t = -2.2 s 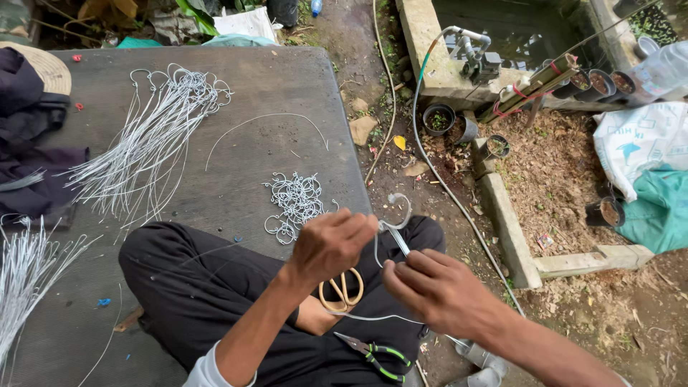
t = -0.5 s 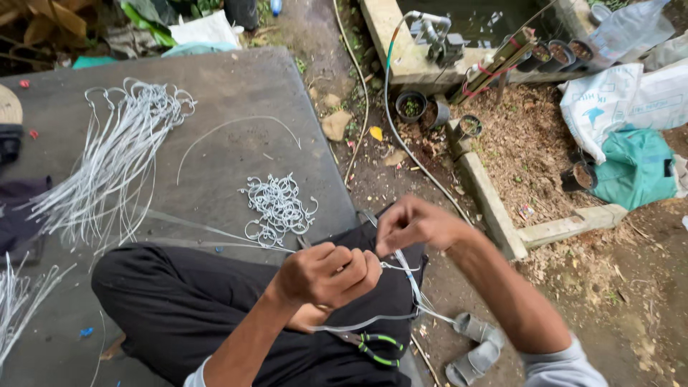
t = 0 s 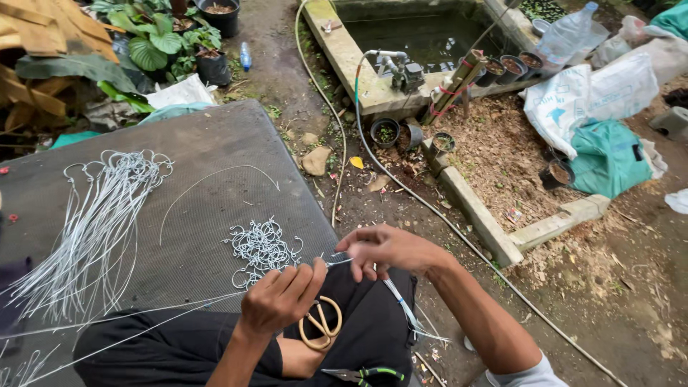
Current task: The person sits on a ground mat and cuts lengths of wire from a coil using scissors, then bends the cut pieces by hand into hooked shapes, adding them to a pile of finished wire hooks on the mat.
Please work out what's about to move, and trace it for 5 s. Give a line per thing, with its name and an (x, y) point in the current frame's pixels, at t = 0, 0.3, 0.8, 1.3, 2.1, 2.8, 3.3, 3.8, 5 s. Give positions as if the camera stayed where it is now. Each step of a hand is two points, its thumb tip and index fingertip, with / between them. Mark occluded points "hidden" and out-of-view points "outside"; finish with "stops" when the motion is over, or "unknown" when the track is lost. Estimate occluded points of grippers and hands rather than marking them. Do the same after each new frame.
wire hook with long wire strands: (329, 261) (331, 264) (334, 271) (345, 269) (337, 272) (334, 261) (334, 266) (334, 293) (330, 264)
left hand: (307, 271)/(315, 257) (309, 272)/(317, 259) (323, 284)/(323, 270) (336, 282)/(330, 282) (327, 271)/(320, 284) (329, 272)/(326, 253) (321, 277)/(321, 260) (335, 289)/(336, 280) (334, 287)/(328, 271)
right hand: (354, 250)/(343, 249) (341, 263)/(334, 254) (342, 268)/(349, 260) (348, 271)/(354, 269) (348, 266)/(352, 281) (348, 257)/(344, 260) (350, 256)/(355, 273) (347, 278)/(350, 296) (339, 249)/(347, 272)

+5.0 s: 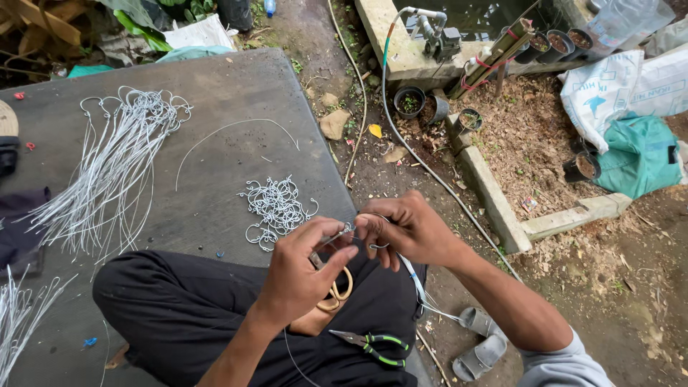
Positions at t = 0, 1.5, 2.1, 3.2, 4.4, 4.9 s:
green and black pliers: (369, 343) (369, 343) (369, 343) (369, 343) (374, 358) (393, 314)
wire hook with long wire strands: (349, 229) (352, 234) (349, 233) (316, 228) (356, 246) (344, 235)
left hand: (351, 252)/(345, 235) (344, 243)/(343, 229) (340, 239)/(347, 243) (249, 219)/(290, 199) (335, 266)/(333, 267) (318, 248)/(320, 241)
right hand: (361, 215)/(366, 239) (366, 230)/(363, 238) (359, 228)/(367, 241) (389, 239)/(374, 220) (380, 375)/(372, 323) (378, 318)/(370, 299)

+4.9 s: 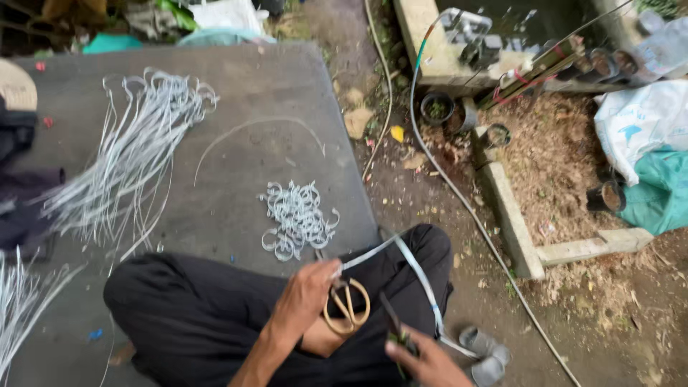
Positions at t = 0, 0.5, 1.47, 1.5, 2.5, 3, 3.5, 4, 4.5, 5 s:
green and black pliers: (402, 340) (378, 319) (373, 311) (373, 310) (401, 315) (398, 287) (391, 298) (394, 292) (390, 293) (399, 283)
wire hook with long wire strands: (363, 256) (381, 257) (367, 264) (369, 265) (380, 305) (381, 283) (382, 281) (386, 265) (380, 267) (389, 249)
left hand: (334, 267)/(337, 259) (358, 276)/(355, 253) (352, 292)/(340, 262) (351, 289)/(339, 260) (348, 275)/(355, 319) (347, 271)/(354, 315) (354, 271)/(363, 308) (373, 302)/(357, 260) (347, 272)/(362, 297) (378, 301)/(351, 254)
right hand: (387, 345)/(380, 321) (370, 331)/(359, 332) (360, 320)/(370, 336) (360, 320)/(371, 337) (400, 321)/(404, 310) (395, 294)/(395, 268) (384, 305)/(388, 281) (383, 298)/(392, 288) (383, 298)/(390, 284) (388, 290)/(395, 285)

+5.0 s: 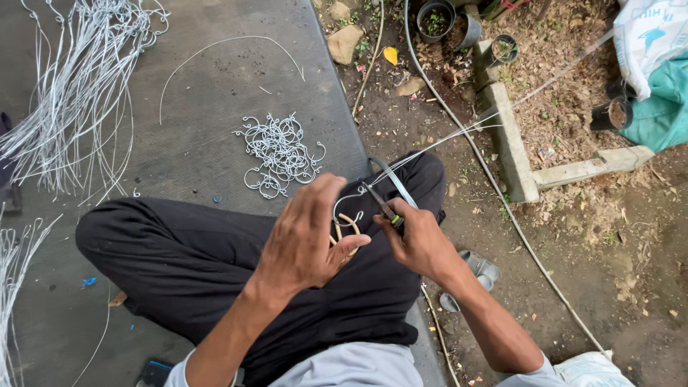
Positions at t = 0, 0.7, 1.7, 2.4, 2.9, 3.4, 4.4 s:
green and black pliers: (390, 214) (375, 221) (371, 226) (379, 300) stops
wire hook with long wire strands: (376, 180) (369, 187) (366, 196) (346, 213) (240, 176) (323, 121) (252, 149)
left hand: (363, 233)/(334, 186) (317, 186)/(351, 217) (317, 193)/(339, 215) (299, 237)/(286, 224) (133, 113)/(162, 139) (362, 203)/(375, 196) (335, 201)/(342, 199)
right hand: (378, 222)/(386, 217) (361, 229)/(368, 221) (364, 235)/(368, 215) (362, 252)/(396, 213) (356, 253)/(343, 253) (359, 212)/(355, 215) (357, 190)/(349, 193)

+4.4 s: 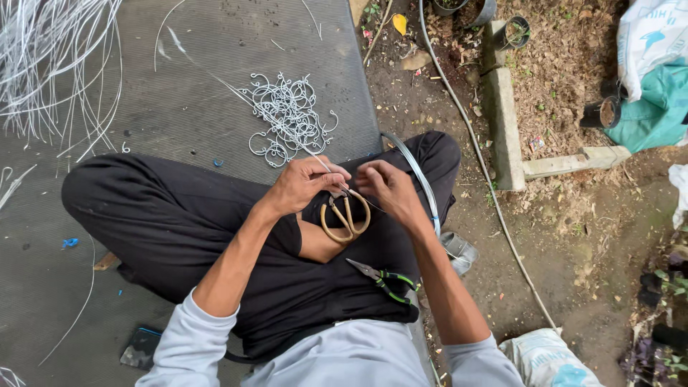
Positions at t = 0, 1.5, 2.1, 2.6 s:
scissors with tan handles: (340, 210) (377, 239) (365, 236) (368, 248)
wire hook with long wire strands: (258, 111) (167, 177) (212, 260) (156, 196)
left hand: (346, 175)/(352, 174) (307, 169)/(312, 156) (323, 219)/(329, 217) (313, 230)/(326, 224)
right hand: (366, 166)/(357, 168) (372, 279)/(372, 272) (391, 279)/(340, 261) (384, 304)/(335, 276)

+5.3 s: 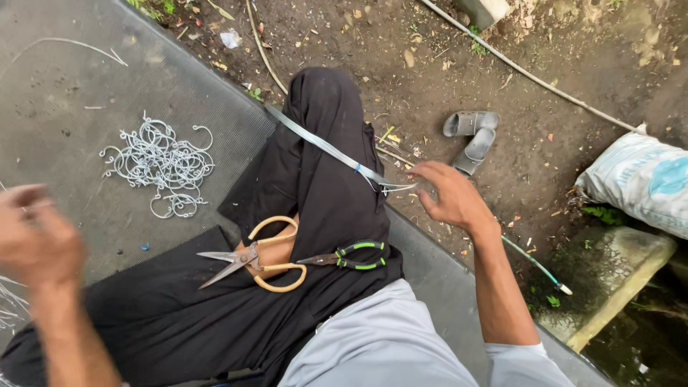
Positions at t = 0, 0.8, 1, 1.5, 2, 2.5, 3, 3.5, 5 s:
coil of silver wire: (331, 151) (342, 163) (342, 163) (340, 164) (333, 150) (336, 152) (335, 154) (328, 156) (312, 135)
left hand: (49, 194)/(42, 184) (310, 174)/(330, 152) (309, 174)/(329, 152) (308, 169)/(325, 153) (326, 202)/(334, 192) (323, 192)/(329, 190) (323, 194)/(322, 196) (316, 200)/(321, 187) (278, 132)/(283, 104)
right hand: (420, 194)/(409, 172) (455, 187)/(458, 180) (452, 200)/(452, 189) (386, 221)/(395, 199) (404, 222)/(405, 202) (406, 197)/(408, 190) (404, 217)/(411, 215) (370, 193)/(370, 177) (379, 198)/(375, 189)

